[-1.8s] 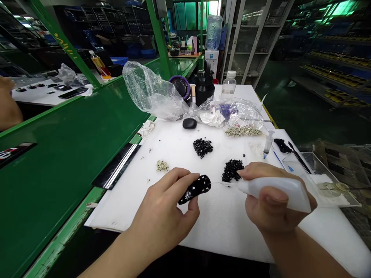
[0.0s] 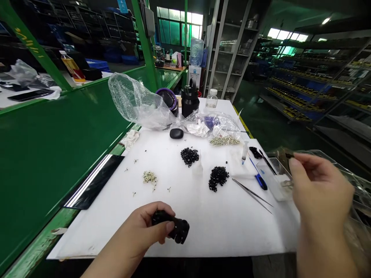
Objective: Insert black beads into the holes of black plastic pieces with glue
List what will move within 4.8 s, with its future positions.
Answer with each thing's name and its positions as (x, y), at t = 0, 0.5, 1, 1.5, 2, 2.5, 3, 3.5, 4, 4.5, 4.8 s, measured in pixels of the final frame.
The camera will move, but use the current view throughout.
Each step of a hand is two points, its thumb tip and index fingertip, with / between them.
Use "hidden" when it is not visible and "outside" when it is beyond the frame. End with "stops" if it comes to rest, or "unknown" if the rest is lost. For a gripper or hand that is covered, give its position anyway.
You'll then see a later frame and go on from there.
black plastic piece with holes: (172, 227) (185, 234) (206, 238) (208, 238) (208, 237) (204, 234) (205, 234) (204, 235) (184, 213) (176, 216) (176, 218)
clear syringe with blue tip: (245, 151) (267, 148) (268, 222) (266, 221) (264, 231) (265, 222) (261, 222) (258, 218) (255, 153) (246, 152) (246, 152)
left hand: (173, 222)/(172, 219) (196, 224)/(192, 221) (209, 236)/(203, 234) (211, 238)/(205, 234) (211, 235)/(205, 233) (206, 226)/(200, 226) (208, 228)/(200, 228) (207, 227)/(201, 227) (187, 207)/(182, 211) (174, 211)/(172, 210) (177, 217)/(185, 213)

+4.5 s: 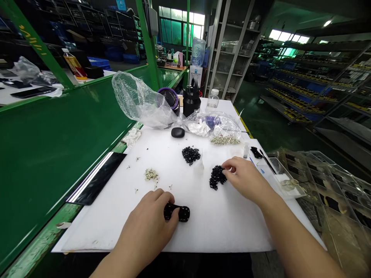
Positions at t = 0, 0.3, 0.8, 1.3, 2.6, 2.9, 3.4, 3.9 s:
black plastic piece with holes: (177, 212) (177, 215) (175, 212) (172, 217) (176, 223) stops
small black bead: hidden hidden hidden hidden (198, 193) (198, 197) (192, 210) (196, 216)
left hand: (176, 208)/(173, 207) (178, 214)/(186, 209) (179, 208)/(179, 207) (182, 208)/(180, 205) (187, 214)/(182, 208) (187, 213)/(183, 207) (184, 212)/(187, 203) (183, 219)/(193, 207)
right hand: (229, 166)/(225, 164) (228, 167)/(222, 170) (215, 185)/(212, 190) (215, 182)/(215, 186) (199, 190)/(198, 190) (200, 195)/(200, 196) (193, 209)/(191, 209) (200, 220)/(195, 215)

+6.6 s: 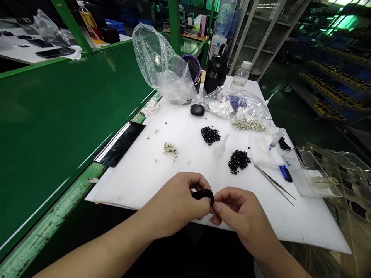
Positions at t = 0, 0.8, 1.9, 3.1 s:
black plastic piece with holes: (202, 197) (203, 197) (199, 198) (207, 203)
left hand: (206, 203)/(210, 202) (210, 202)/(213, 202) (206, 203)/(209, 204) (215, 211)/(215, 209)
right hand: (211, 205)/(210, 206) (212, 203)/(212, 206) (210, 207)/(213, 208) (220, 218)/(216, 219)

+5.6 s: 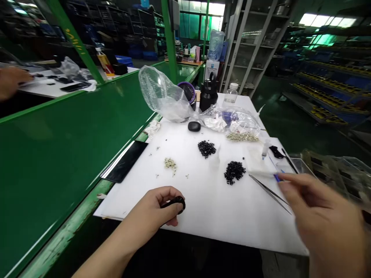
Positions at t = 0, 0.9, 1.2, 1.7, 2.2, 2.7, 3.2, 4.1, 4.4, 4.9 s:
black plastic piece with holes: (174, 204) (157, 203) (158, 202) (184, 207) (195, 207) (196, 209) (198, 210) (200, 214) (205, 216) (200, 219)
small black bead: hidden hidden (188, 164) (202, 200) (212, 203) (214, 203) (216, 203) (213, 209) hidden hidden
left hand: (184, 204)/(183, 205) (166, 202)/(167, 202) (165, 201)/(168, 198) (193, 207)/(193, 204) (205, 208)/(205, 203) (206, 212)/(206, 206) (209, 212)/(209, 209) (208, 214)/(214, 208) (204, 216)/(214, 213) (209, 219)/(215, 222)
right hand: (279, 182)/(277, 171) (188, 155)/(194, 153) (191, 164)/(191, 168) (201, 204)/(201, 204) (213, 207)/(210, 206) (218, 207)/(214, 208) (220, 208)/(215, 208) (217, 213)/(213, 219) (217, 215)/(212, 222) (210, 226)/(216, 228)

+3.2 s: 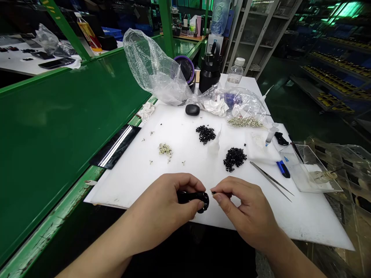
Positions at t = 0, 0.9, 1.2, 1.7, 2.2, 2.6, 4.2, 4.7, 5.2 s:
black plastic piece with holes: (194, 199) (196, 202) (201, 205) (195, 209) (195, 210) (187, 206) (191, 190) (201, 199) (207, 196)
left hand: (205, 201)/(206, 198) (204, 203)/(211, 197) (199, 205)/(210, 201) (205, 209)/(211, 211) (204, 209)/(209, 214) (195, 201)/(195, 203) (199, 182)/(198, 182) (204, 199)/(207, 181) (167, 178)/(169, 172)
right hand: (217, 197)/(212, 197) (214, 202)/(209, 209) (214, 203)/(209, 211) (206, 215)/(213, 217) (204, 218)/(210, 216) (334, 172)/(347, 166) outside (264, 192)/(257, 184) (214, 206)/(212, 187)

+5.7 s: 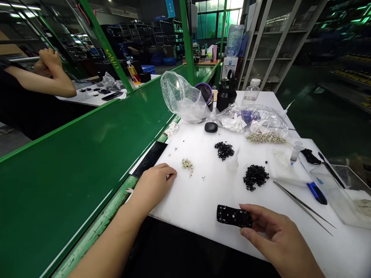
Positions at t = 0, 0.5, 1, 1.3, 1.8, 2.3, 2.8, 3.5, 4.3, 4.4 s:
black plastic piece with holes: (234, 216) (233, 220) (229, 220) (228, 220) (225, 217) (225, 217) (223, 216) (222, 216) (223, 213) (225, 212)
left hand: (176, 173)/(178, 177) (212, 202)/(215, 205) (209, 204)/(212, 201) (214, 200)/(213, 200) (210, 200)/(210, 199) (211, 198)/(207, 201) (207, 200)/(205, 204) (209, 201)/(205, 203) (212, 196)/(208, 198) (212, 196)/(209, 199)
right hand: (241, 227)/(237, 207) (243, 239)/(242, 211) (235, 244)/(236, 213) (234, 243)/(236, 213) (232, 236)/(235, 218) (230, 236)/(234, 215) (231, 234)/(230, 214) (230, 235)/(230, 215) (229, 231)/(232, 210) (230, 231)/(233, 210)

